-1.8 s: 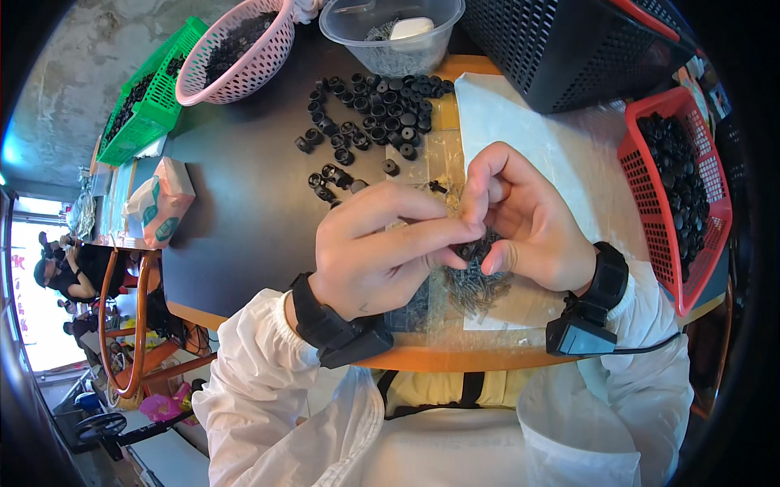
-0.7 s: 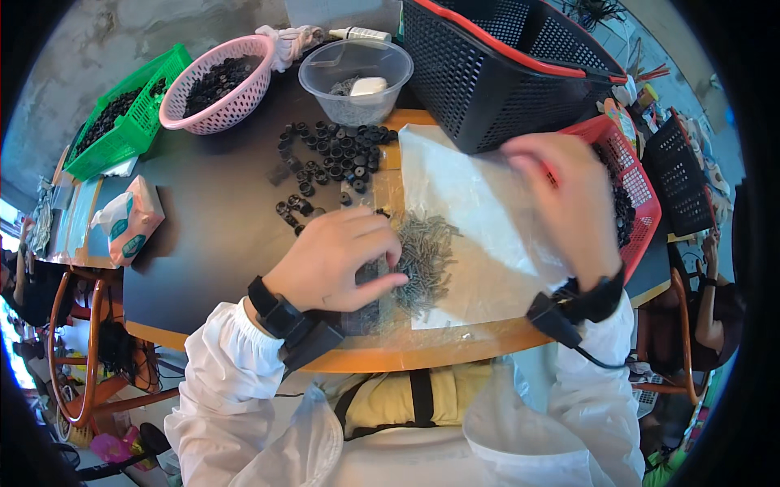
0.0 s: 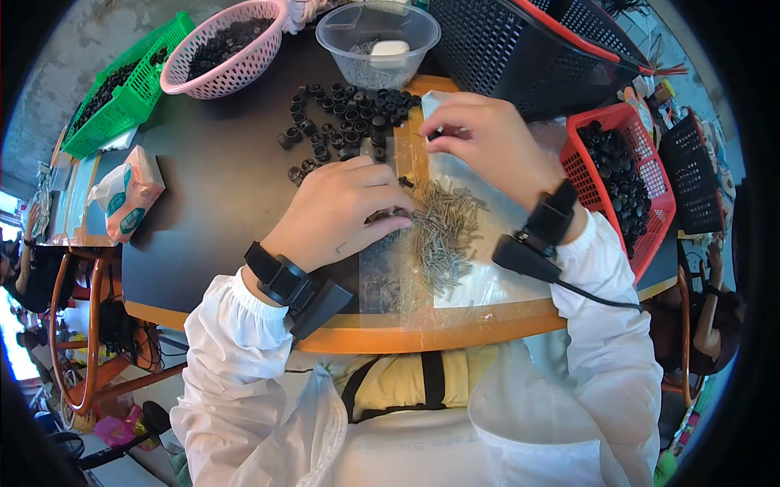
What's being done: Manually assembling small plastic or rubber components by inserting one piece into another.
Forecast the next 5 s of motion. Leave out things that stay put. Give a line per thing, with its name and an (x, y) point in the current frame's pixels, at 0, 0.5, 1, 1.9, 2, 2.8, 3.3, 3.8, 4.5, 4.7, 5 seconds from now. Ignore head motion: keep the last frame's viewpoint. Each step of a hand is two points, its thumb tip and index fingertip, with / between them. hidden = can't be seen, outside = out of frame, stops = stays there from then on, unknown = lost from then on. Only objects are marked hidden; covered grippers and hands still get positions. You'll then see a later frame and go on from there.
small black round cap: (435, 135) (452, 179) (455, 187) (442, 199) (443, 199) (447, 198) (450, 184) (440, 192) (439, 201) stops
black plastic ring housing: hidden hidden hidden hidden hidden hidden (332, 157) (422, 193) (423, 201) stops
left hand: (401, 223)/(404, 211) (398, 232)/(406, 223) (414, 202)/(435, 177) (417, 213)/(433, 154) (419, 214)/(432, 150) (418, 214)/(416, 134) (348, 155)/(348, 139) (419, 205)/(426, 174) (423, 223)/(414, 180) stops
right hand: (436, 149)/(432, 133) (462, 187)/(448, 169) (458, 201)/(451, 175) (451, 209)/(443, 187) (452, 208)/(441, 188) (452, 207)/(445, 187) (457, 190)/(448, 174) (442, 204)/(442, 184) (442, 211)/(443, 187) stops

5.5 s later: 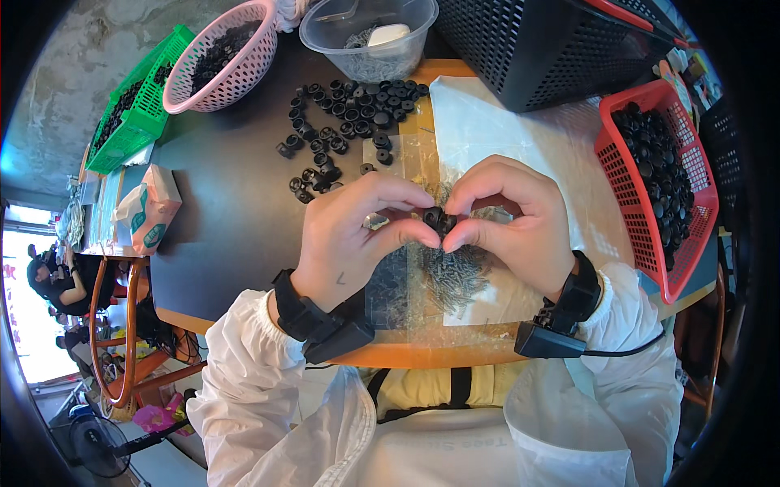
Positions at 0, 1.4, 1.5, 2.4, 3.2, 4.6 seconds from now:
small black round cap: (448, 223) (440, 212) (439, 213) (445, 236) (444, 234) (433, 246)
black plastic ring housing: (434, 219) (427, 208) (428, 208) (435, 235) (435, 234) (427, 246)
left hand: (432, 236)/(420, 198) (433, 229)/(417, 189) (434, 232)/(420, 190) (436, 256)/(441, 215) (437, 263)/(444, 209) (427, 254)/(439, 224)
right hand: (446, 238)/(451, 204) (450, 224)/(450, 170) (447, 228)/(444, 169) (450, 245)/(441, 203) (448, 244)/(446, 190) (434, 257)/(425, 201)

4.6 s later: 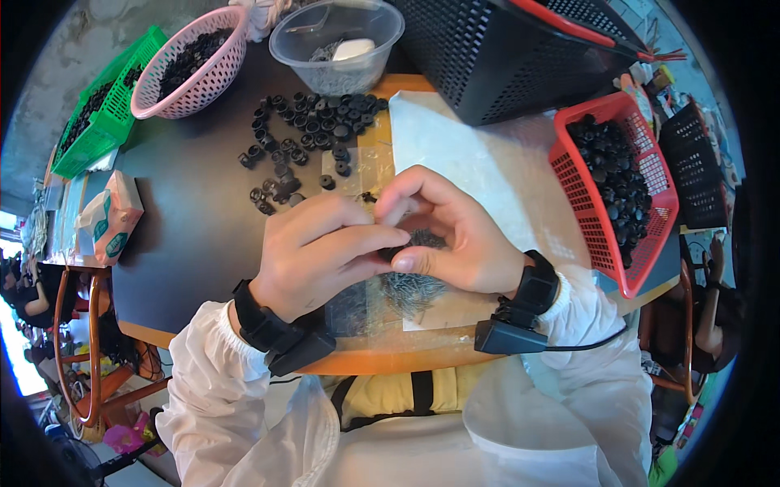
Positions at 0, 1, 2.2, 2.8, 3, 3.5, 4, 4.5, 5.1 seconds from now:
small black round cap: hidden hidden (421, 190) (435, 176) (436, 183) (437, 188) (442, 179) (457, 183) (444, 187)
left hand: (387, 262)/(398, 232) (391, 253)/(389, 250) (372, 247)/(371, 235) (375, 241)/(382, 235) (370, 197)/(385, 177) (408, 203)/(419, 164) (407, 210)/(418, 173) (413, 204)/(417, 171) (381, 187)/(386, 172)
right hand: (394, 264)/(384, 210) (598, 142)/(604, 115) (427, 204)/(417, 178) (440, 186)/(431, 167) (444, 192)/(430, 171) (445, 194)/(427, 178) (455, 190)/(435, 171) (475, 184)/(446, 177) (464, 193)/(441, 182)

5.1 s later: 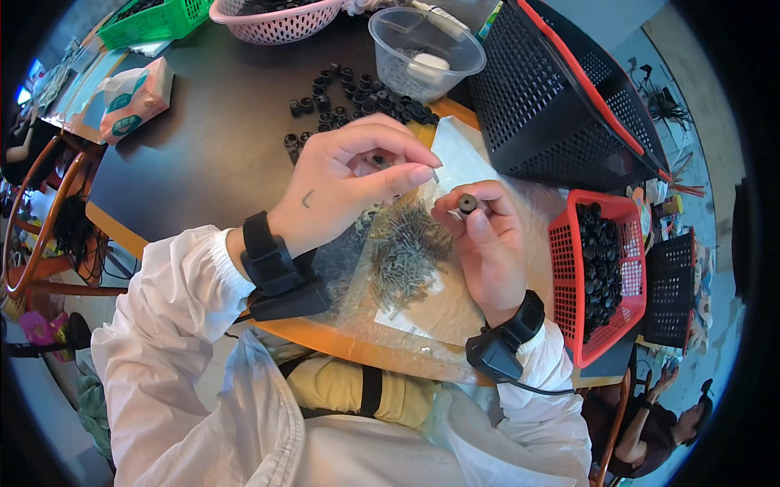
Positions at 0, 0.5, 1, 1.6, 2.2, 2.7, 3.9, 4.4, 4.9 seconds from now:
small black round cap: (467, 203) (446, 212) (448, 213) (446, 206) (449, 207) (447, 202) (434, 213) stops
thin metal pin: (435, 175) (442, 205) (440, 204) (439, 202) hidden hidden hidden hidden hidden
left hand: (419, 179)/(426, 169) (420, 214)/(432, 200) (419, 210)/(439, 194) (419, 207)/(434, 188) (414, 212)/(438, 194) (312, 111)/(313, 109) (405, 227)/(427, 195) stops
right hand: (482, 215)/(465, 199) (450, 223)/(444, 201) (449, 224)/(445, 201) (440, 225)/(450, 200) (446, 222)/(449, 198) (448, 213)/(446, 194) (428, 229)/(440, 202) stops

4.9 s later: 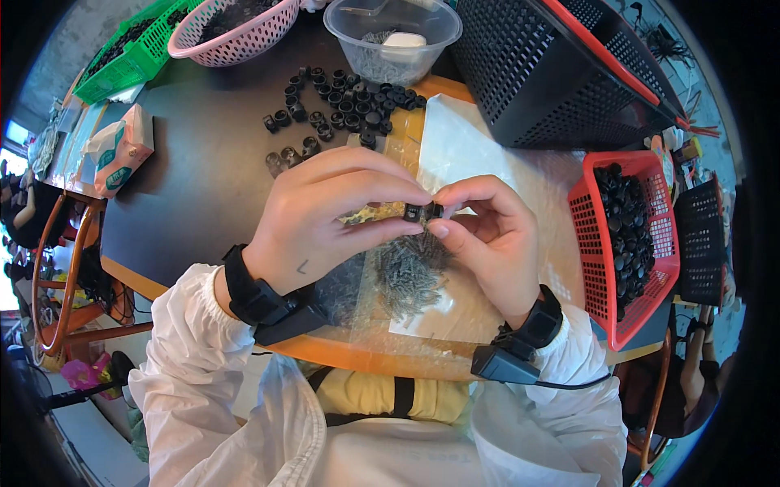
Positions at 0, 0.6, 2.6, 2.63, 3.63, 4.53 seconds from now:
small black round cap: (434, 211) (436, 218) (433, 247) (432, 250) (434, 256) (435, 263)
black plastic ring housing: (413, 212) (420, 216) (421, 242) (422, 245) (426, 254) (429, 262)
left hand: (402, 231)/(416, 195) (410, 238)/(421, 199) (407, 257)/(437, 217) (407, 259)/(438, 219) (419, 273)/(442, 237) (426, 270)/(450, 248)
right hand: (431, 232)/(439, 197) (435, 237)/(441, 205) (431, 267)/(420, 187) (431, 269)/(419, 189) (426, 271)/(460, 221) (426, 266)/(474, 257)

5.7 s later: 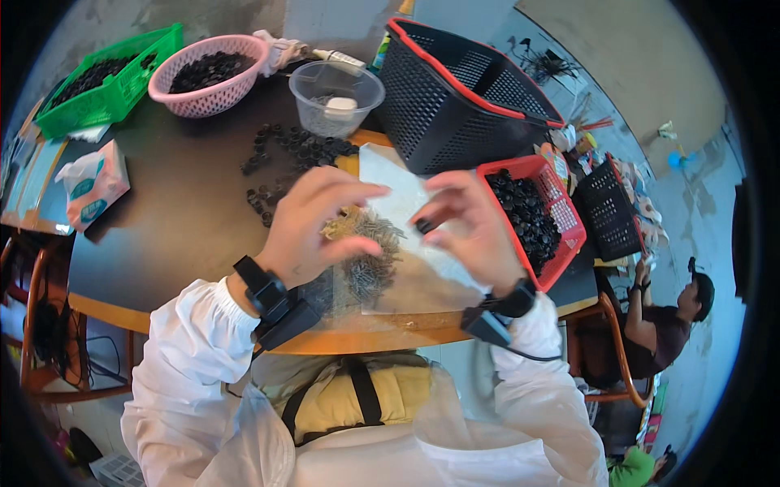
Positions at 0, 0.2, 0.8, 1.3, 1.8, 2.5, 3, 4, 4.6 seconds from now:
small black round cap: hidden hidden hidden (349, 177) (364, 194) (369, 192) (366, 192) (370, 198) (357, 187)
left hand: (379, 245)/(379, 193) (335, 179)/(348, 156) (293, 138)/(299, 141) (335, 170)/(330, 156) (363, 200)/(358, 180) (324, 199)/(326, 187) (323, 213)/(319, 205) (319, 206)/(317, 199) (324, 187)/(322, 180)
right hand: (436, 230)/(440, 191) (533, 188)/(535, 177) (351, 171)/(345, 159) (357, 185)/(349, 167) (375, 205)/(370, 187) (374, 200)/(371, 184) (371, 203)/(367, 185) (360, 198)/(356, 180) (363, 197)/(364, 180)

